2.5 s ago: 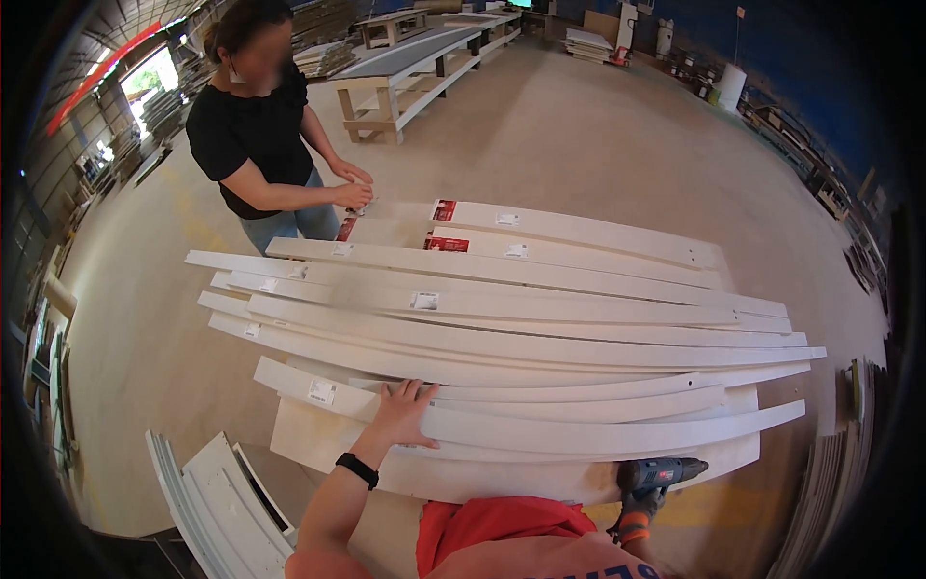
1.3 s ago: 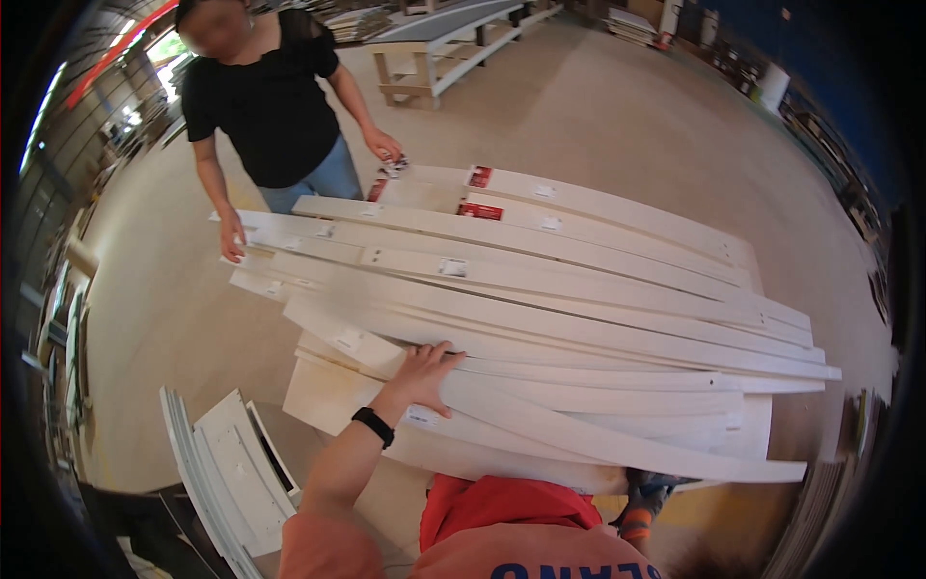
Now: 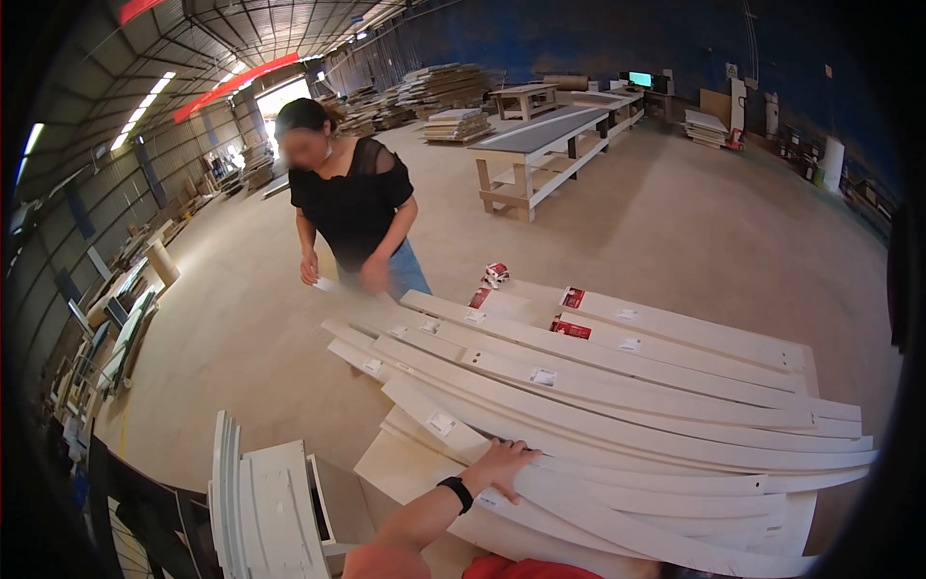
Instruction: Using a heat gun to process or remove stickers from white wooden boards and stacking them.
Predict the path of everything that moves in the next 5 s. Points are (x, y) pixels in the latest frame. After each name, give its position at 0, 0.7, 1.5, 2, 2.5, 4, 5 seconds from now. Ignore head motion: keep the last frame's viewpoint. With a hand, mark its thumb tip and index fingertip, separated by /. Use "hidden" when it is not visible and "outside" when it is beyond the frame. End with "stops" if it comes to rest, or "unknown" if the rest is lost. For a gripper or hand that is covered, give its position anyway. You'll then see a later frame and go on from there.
bunch of white wooden boards: (579, 507) (642, 523) (644, 486) (675, 433) (592, 527) (637, 542) (625, 530)
left hand: (510, 502)/(538, 452) (487, 484)/(515, 433) (438, 459)/(464, 403) (414, 445)/(426, 398) (500, 510)/(528, 459) (459, 521)/(470, 498) (440, 552)/(440, 519)
right hand: (610, 480)/(626, 472) outside outside outside outside (596, 557)/(585, 545) (595, 551)/(591, 536)

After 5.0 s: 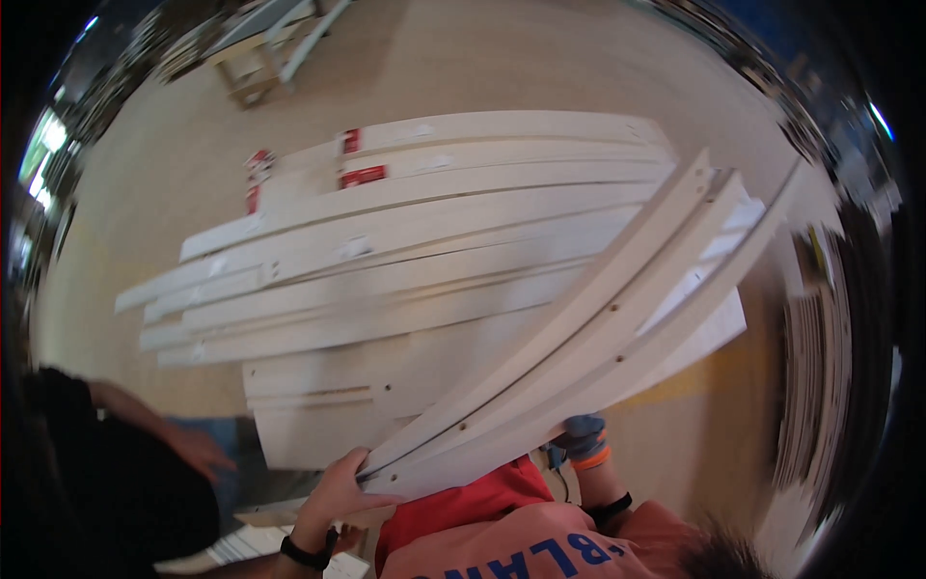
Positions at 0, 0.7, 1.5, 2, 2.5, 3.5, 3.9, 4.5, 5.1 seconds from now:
bunch of white wooden boards: (557, 369) (540, 384) outside hidden outside (253, 555) (245, 535) (268, 554) (277, 562)
left hand: (400, 501)/(370, 464) (488, 555)/(449, 539) outside outside outside (376, 568)/(375, 561) (374, 576)/(368, 574) outside outside
right hand: (542, 406)/(524, 392) (541, 420)/(516, 420) outside outside outside (287, 564)/(298, 558) (289, 556)/(302, 550) (299, 560)/(318, 554) (300, 549)/(310, 540)

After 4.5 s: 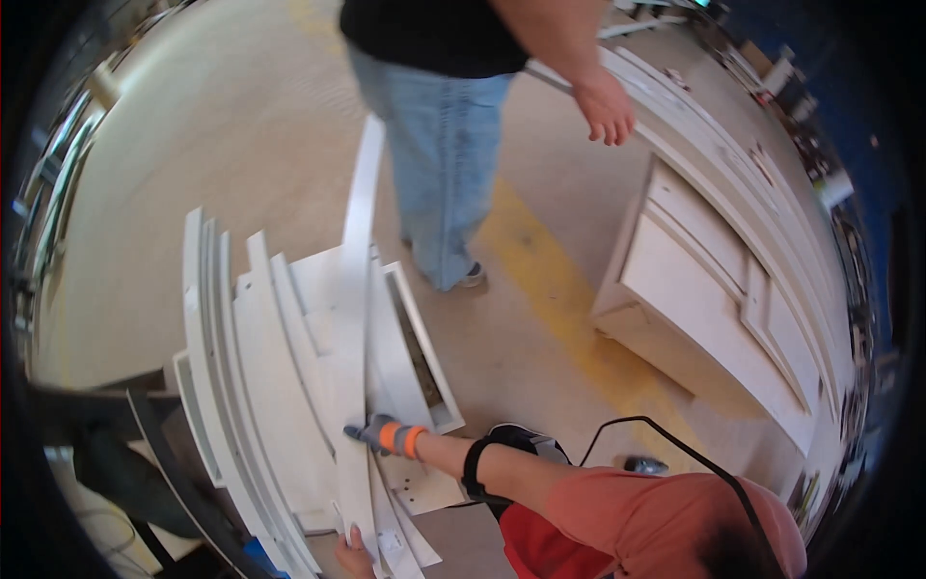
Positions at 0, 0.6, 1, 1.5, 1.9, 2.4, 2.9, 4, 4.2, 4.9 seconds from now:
bunch of white wooden boards: (336, 398) (349, 422) (349, 422) (352, 412) (376, 353) stops
white board with paired end holes: hidden hidden hidden hidden hidden (785, 262) (785, 262) (786, 278) (791, 296) (788, 381)
left hand: (369, 533)/(342, 537) (437, 530)/(414, 535) (437, 535)/(401, 531) (355, 505)/(321, 499) (328, 484)/(297, 480) (595, 432)/(577, 395) (752, 365)/(766, 337) (773, 268)/(779, 248) (780, 291)/(789, 263) (717, 367)/(728, 332)
right hand: (340, 432)/(365, 438) (386, 422)/(394, 417) (400, 427)/(432, 428) (413, 453)/(430, 447) (492, 456)/(495, 449) (660, 453)/(656, 455) (744, 463)/(740, 460) (811, 320)/(819, 294) (815, 340)/(819, 318) (776, 425)/(790, 394)

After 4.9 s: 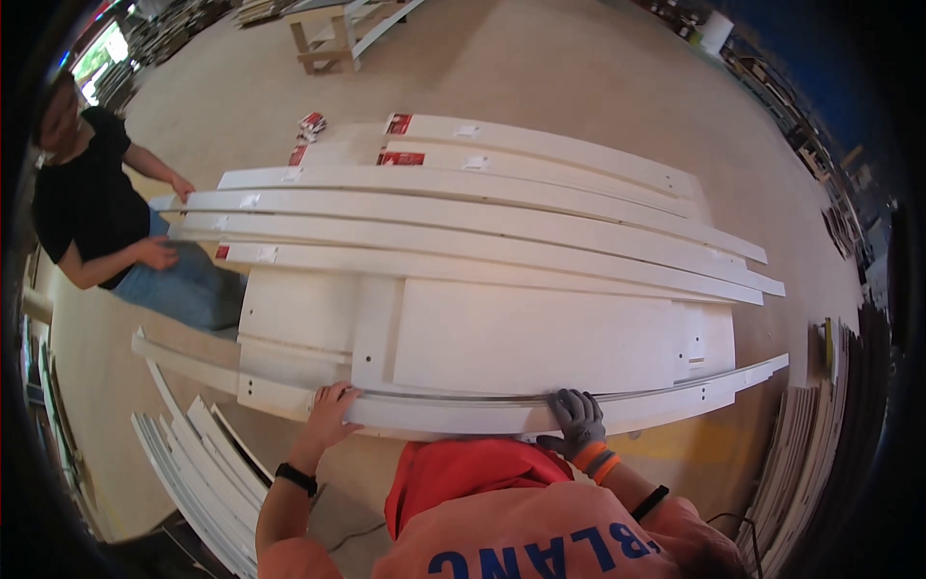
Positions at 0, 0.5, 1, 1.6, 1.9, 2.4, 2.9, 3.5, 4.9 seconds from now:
long white wooden slat: (485, 246) (485, 246) (429, 254) (445, 317) (457, 348) (523, 347) (523, 347) (523, 347) hidden
long white wooden slat: (485, 219) (485, 219) (485, 219) (485, 219) (485, 219) (489, 303) (612, 343) (487, 349) hidden
left hand: (360, 429)/(359, 394) (409, 292)/(391, 254) (428, 288)/(416, 248) (398, 333)/(394, 297) (398, 347)/(390, 311) (407, 331)/(394, 284) (363, 353)/(360, 313) (384, 347)/(377, 318) (445, 412)/(437, 410)
right hand: (542, 440)/(555, 396) (546, 282)/(576, 238) (547, 297)/(560, 253) (541, 352)/(549, 310) (557, 330)/(582, 282) (574, 296)/(585, 277) (554, 367)/(568, 320) (570, 328)/(589, 291) (486, 505)/(493, 509)

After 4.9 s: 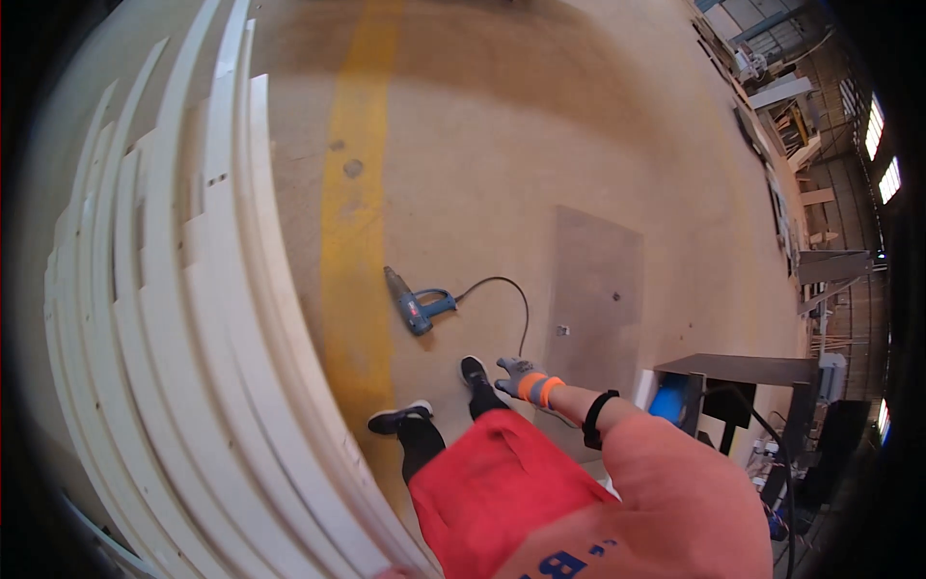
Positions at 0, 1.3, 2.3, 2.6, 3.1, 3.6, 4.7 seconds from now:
blue heat gun: (414, 304) (561, 304) outside outside outside outside outside
left hand: (393, 577)/(396, 577) (578, 448)/(553, 426) outside outside outside outside outside
right hand: (490, 382)/(493, 360) (600, 397)/(585, 373) outside outside outside outside outside

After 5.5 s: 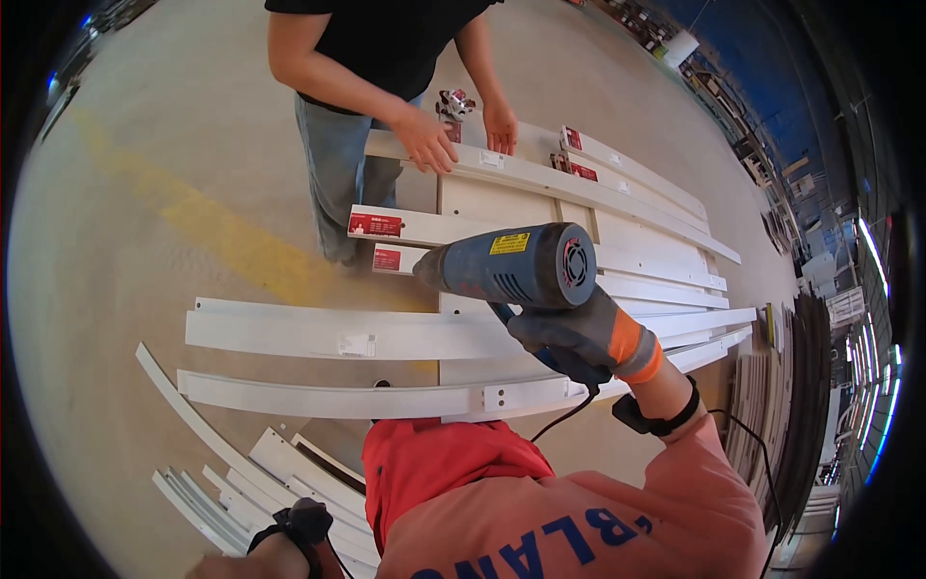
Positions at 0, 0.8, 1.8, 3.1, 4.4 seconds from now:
blue heat gun: (509, 268) (478, 229) (473, 207) (468, 211) (460, 207)
right hand: (523, 327)/(512, 295) (493, 289)/(482, 260) (472, 264)/(461, 240) (472, 266)/(470, 252) (465, 259)/(463, 245)

